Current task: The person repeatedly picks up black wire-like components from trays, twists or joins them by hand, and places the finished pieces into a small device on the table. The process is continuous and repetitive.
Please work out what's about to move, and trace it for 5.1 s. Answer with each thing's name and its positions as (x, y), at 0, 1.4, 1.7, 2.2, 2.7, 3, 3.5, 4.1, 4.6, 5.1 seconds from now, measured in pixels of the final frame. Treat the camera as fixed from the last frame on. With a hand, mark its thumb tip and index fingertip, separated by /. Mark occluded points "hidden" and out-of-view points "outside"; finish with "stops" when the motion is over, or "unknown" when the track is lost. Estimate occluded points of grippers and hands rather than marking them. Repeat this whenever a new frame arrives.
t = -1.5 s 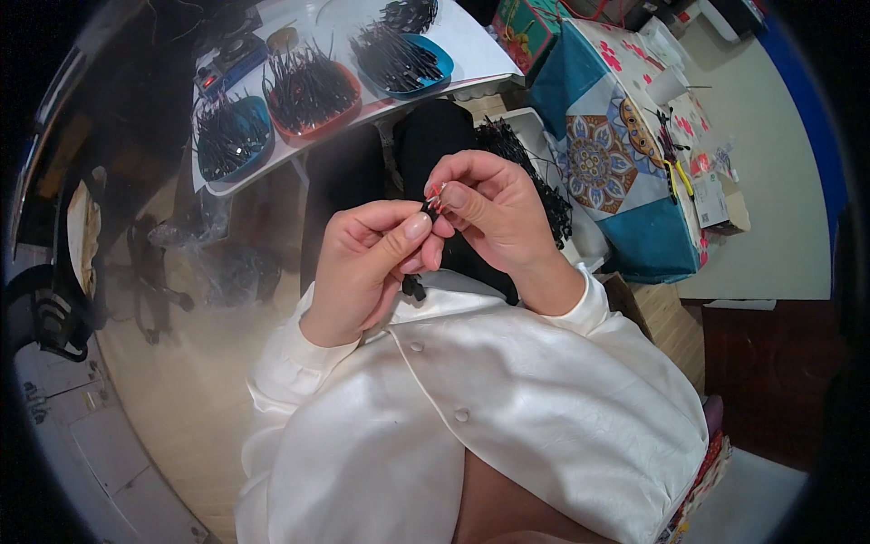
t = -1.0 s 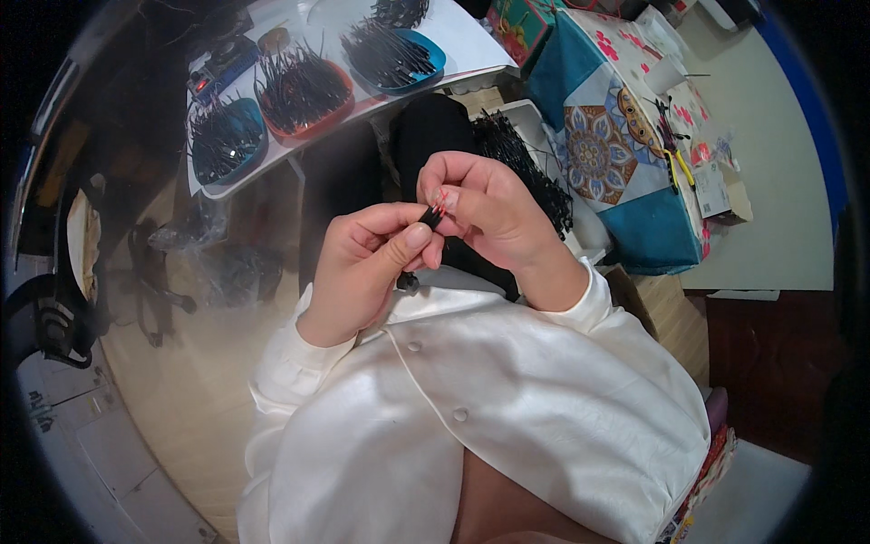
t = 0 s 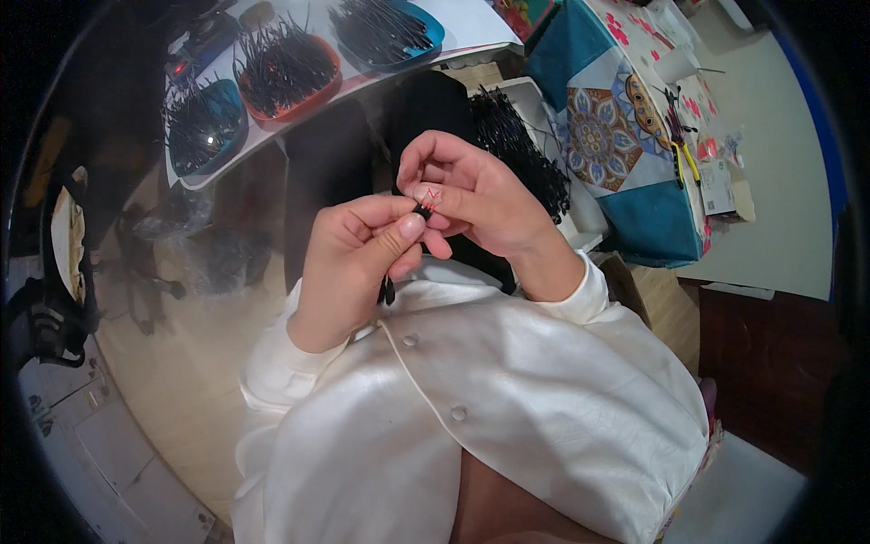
bundle of black cables with twisted ends: (406, 235) (395, 230) (393, 234) (398, 241) (404, 242) (403, 243) (406, 241) (388, 240) (395, 269) (395, 275)
left hand: (418, 219)/(442, 219) (409, 211)/(427, 222) (405, 219)/(421, 234) (404, 236)/(415, 255) (411, 246)/(417, 256) (392, 256)/(422, 226) (398, 247)/(414, 231) (389, 238)/(396, 227) (391, 272)/(399, 261) (393, 281)/(403, 266)
right hand: (421, 192)/(410, 176) (417, 178)/(402, 171) (435, 217)/(421, 190) (467, 204)/(448, 179) (451, 234)/(440, 216) (441, 226)/(437, 232) (442, 235)/(441, 218) (441, 226)/(427, 197) (444, 242)/(444, 229) (442, 276)/(431, 255)

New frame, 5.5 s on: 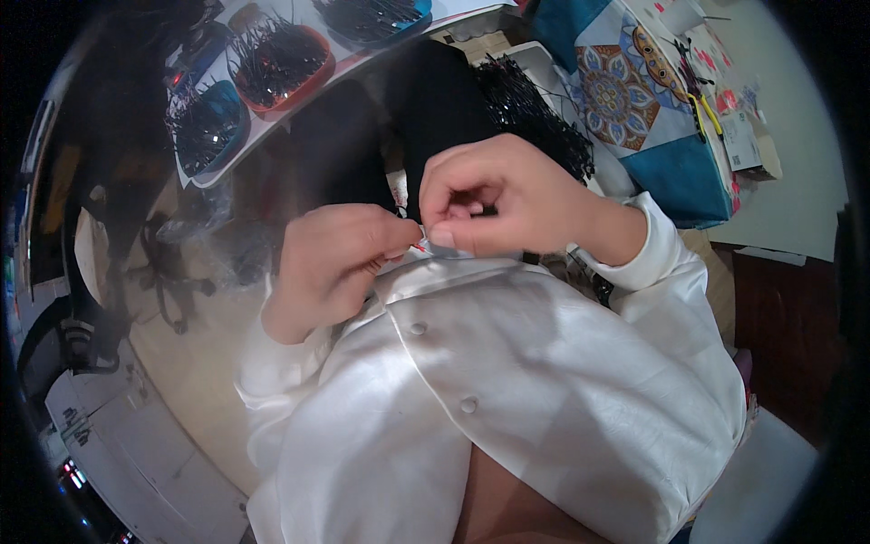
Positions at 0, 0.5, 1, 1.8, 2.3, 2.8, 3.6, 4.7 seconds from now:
bundle of black cables with twisted ends: (401, 245) (392, 235) (383, 236) (412, 249) (401, 245) (390, 233) (302, 108) (244, 111)
left hand: (394, 260)/(410, 233) (398, 238)/(408, 226) (380, 232)/(399, 221) (398, 258)/(416, 237) (410, 248)/(415, 240) (386, 226)/(404, 215) (308, 115)/(320, 107) (230, 21)/(233, 21)
right hand: (444, 243)/(441, 234) (437, 228)/(422, 207) (438, 227)/(419, 202) (439, 239)/(436, 239) (440, 249)/(438, 227) (429, 229)/(423, 200) (340, 107)/(332, 74) (338, 119)/(322, 110)

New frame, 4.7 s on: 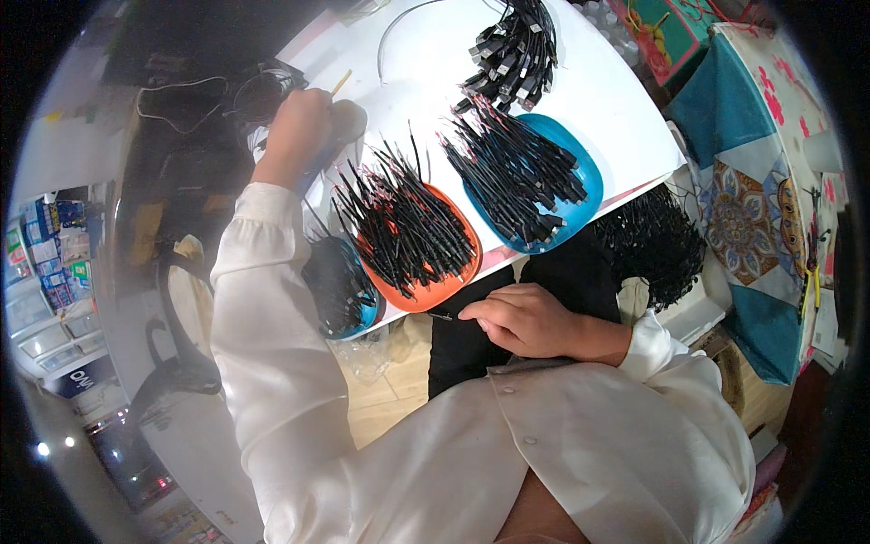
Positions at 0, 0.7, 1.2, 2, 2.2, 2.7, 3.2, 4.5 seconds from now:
bundle of black cables with twisted ends: (374, 283) (336, 285) (337, 283) (335, 340) (393, 447) (821, 378) (651, 211) hidden
left hand: (319, 111)/(323, 108) (265, 144)/(263, 139) (268, 161)/(269, 157) (245, 242)/(243, 234) (343, 421)/(332, 412) (495, 411)/(480, 321) (356, 333)/(353, 324) (315, 267)/(319, 257)
right hand: (484, 323)/(468, 314) (488, 318)/(479, 312) (485, 320)/(477, 313) (492, 323)/(479, 318) (484, 368)/(470, 335) (809, 374)/(803, 343) (643, 210)/(650, 209) (395, 243)/(414, 232)

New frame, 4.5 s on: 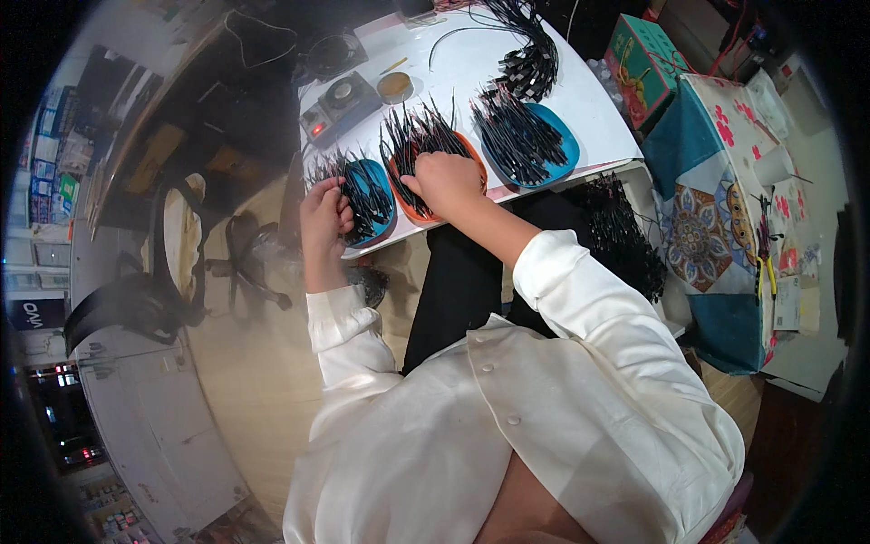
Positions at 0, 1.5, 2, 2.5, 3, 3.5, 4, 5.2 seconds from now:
bunch of short black cables: (340, 204) (434, 210) (439, 208) (480, 206) (487, 239) (499, 255) (499, 267) (510, 273)
left hand: (338, 187)/(343, 181) (426, 175)/(435, 175) (430, 179)/(441, 185) (461, 176)/(474, 178) (484, 221)/(497, 221) (490, 224)/(507, 231) (487, 237)/(505, 250) (502, 248)/(512, 243)
right hand: (411, 184)/(429, 180) (477, 177)/(485, 175) (544, 121)/(553, 121) (500, 231)/(512, 226) (517, 209)/(511, 197) (518, 218)/(512, 207) (516, 226)/(510, 216) (525, 258)/(523, 246)

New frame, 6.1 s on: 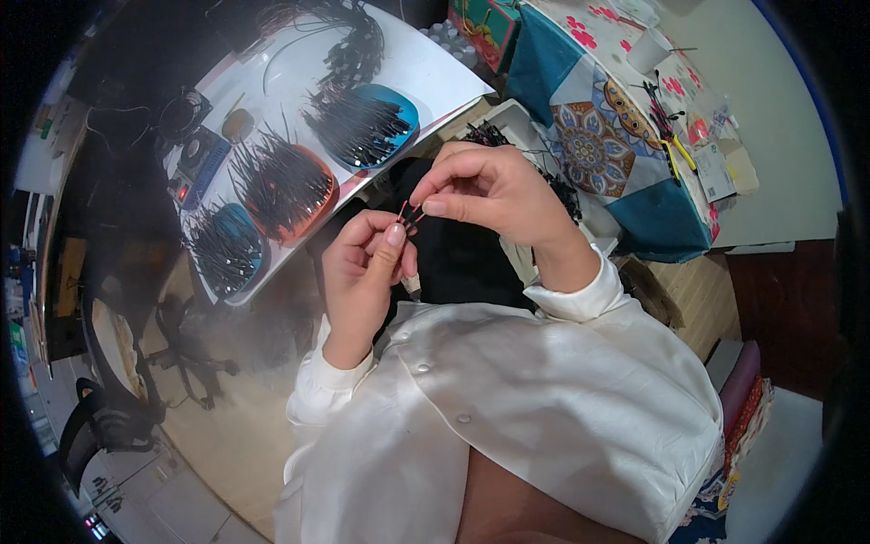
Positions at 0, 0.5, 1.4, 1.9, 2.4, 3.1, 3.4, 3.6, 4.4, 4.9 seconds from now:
bunch of short black cables: (405, 238) (408, 246) (286, 289) (295, 236) (294, 247) (333, 271) (339, 272) (336, 275) (356, 340) (351, 327)
short black cable: (417, 218) (479, 172) hidden hidden hidden hidden hidden hidden hidden hidden
short black cable: hidden hidden (302, 158) (312, 236) (313, 243) (352, 230) (363, 216) (357, 213) (351, 273) (353, 279)
left hand: (399, 227)/(408, 228) (408, 231)/(411, 235) (267, 271)/(283, 264) (271, 223)/(282, 213) (270, 234)/(276, 212) (313, 247)/(339, 250) (326, 248)/(352, 243) (322, 259)/(349, 267) (352, 336)/(377, 322) (338, 320)/(344, 301)
right hand: (432, 212)/(422, 202) (553, 136)/(552, 134) (312, 171)/(323, 162) (309, 232)/(316, 227) (327, 258)/(332, 244) (337, 217)/(326, 214) (332, 240)/(332, 234) (334, 244)/(334, 241) (353, 307)/(349, 309) (353, 295)/(349, 296)

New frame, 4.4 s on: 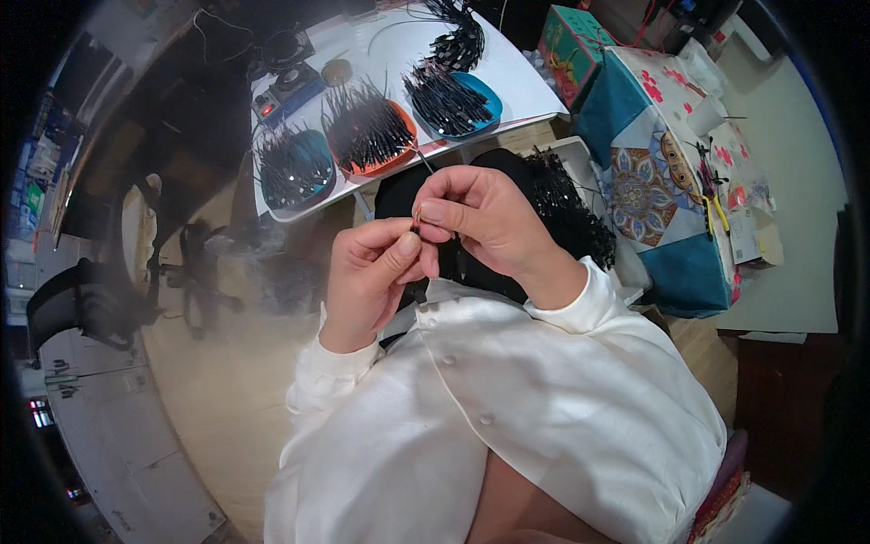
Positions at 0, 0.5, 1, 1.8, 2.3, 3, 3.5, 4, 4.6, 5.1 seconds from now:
bunch of short black cables: (415, 242) (404, 245) (391, 230) (427, 239) (441, 250) (429, 232) (403, 215) (423, 180) (399, 196) (443, 224)
short black cable: (435, 177) (423, 200) hidden hidden hidden hidden hidden hidden hidden hidden
long black USB cable: hidden hidden hidden hidden hidden hidden (476, 36) (436, 222) (422, 206) (452, 211)
left hand: (413, 236)/(438, 234) (393, 236)/(404, 223) (374, 216)/(385, 199) (423, 211)/(431, 200) (434, 227)/(449, 218) (424, 220)/(435, 222) (404, 208)/(416, 210) (407, 139)/(426, 137) (386, 163)/(400, 158) (438, 208)/(449, 201)
right hand: (427, 205)/(419, 211) (419, 213)/(413, 216) (417, 259)/(404, 236) (441, 278)/(437, 261) (458, 220)/(454, 214) (451, 167)/(446, 174) (483, 53)/(490, 62) (466, 281)/(472, 280) (464, 231)/(459, 194) (466, 209)/(461, 198)

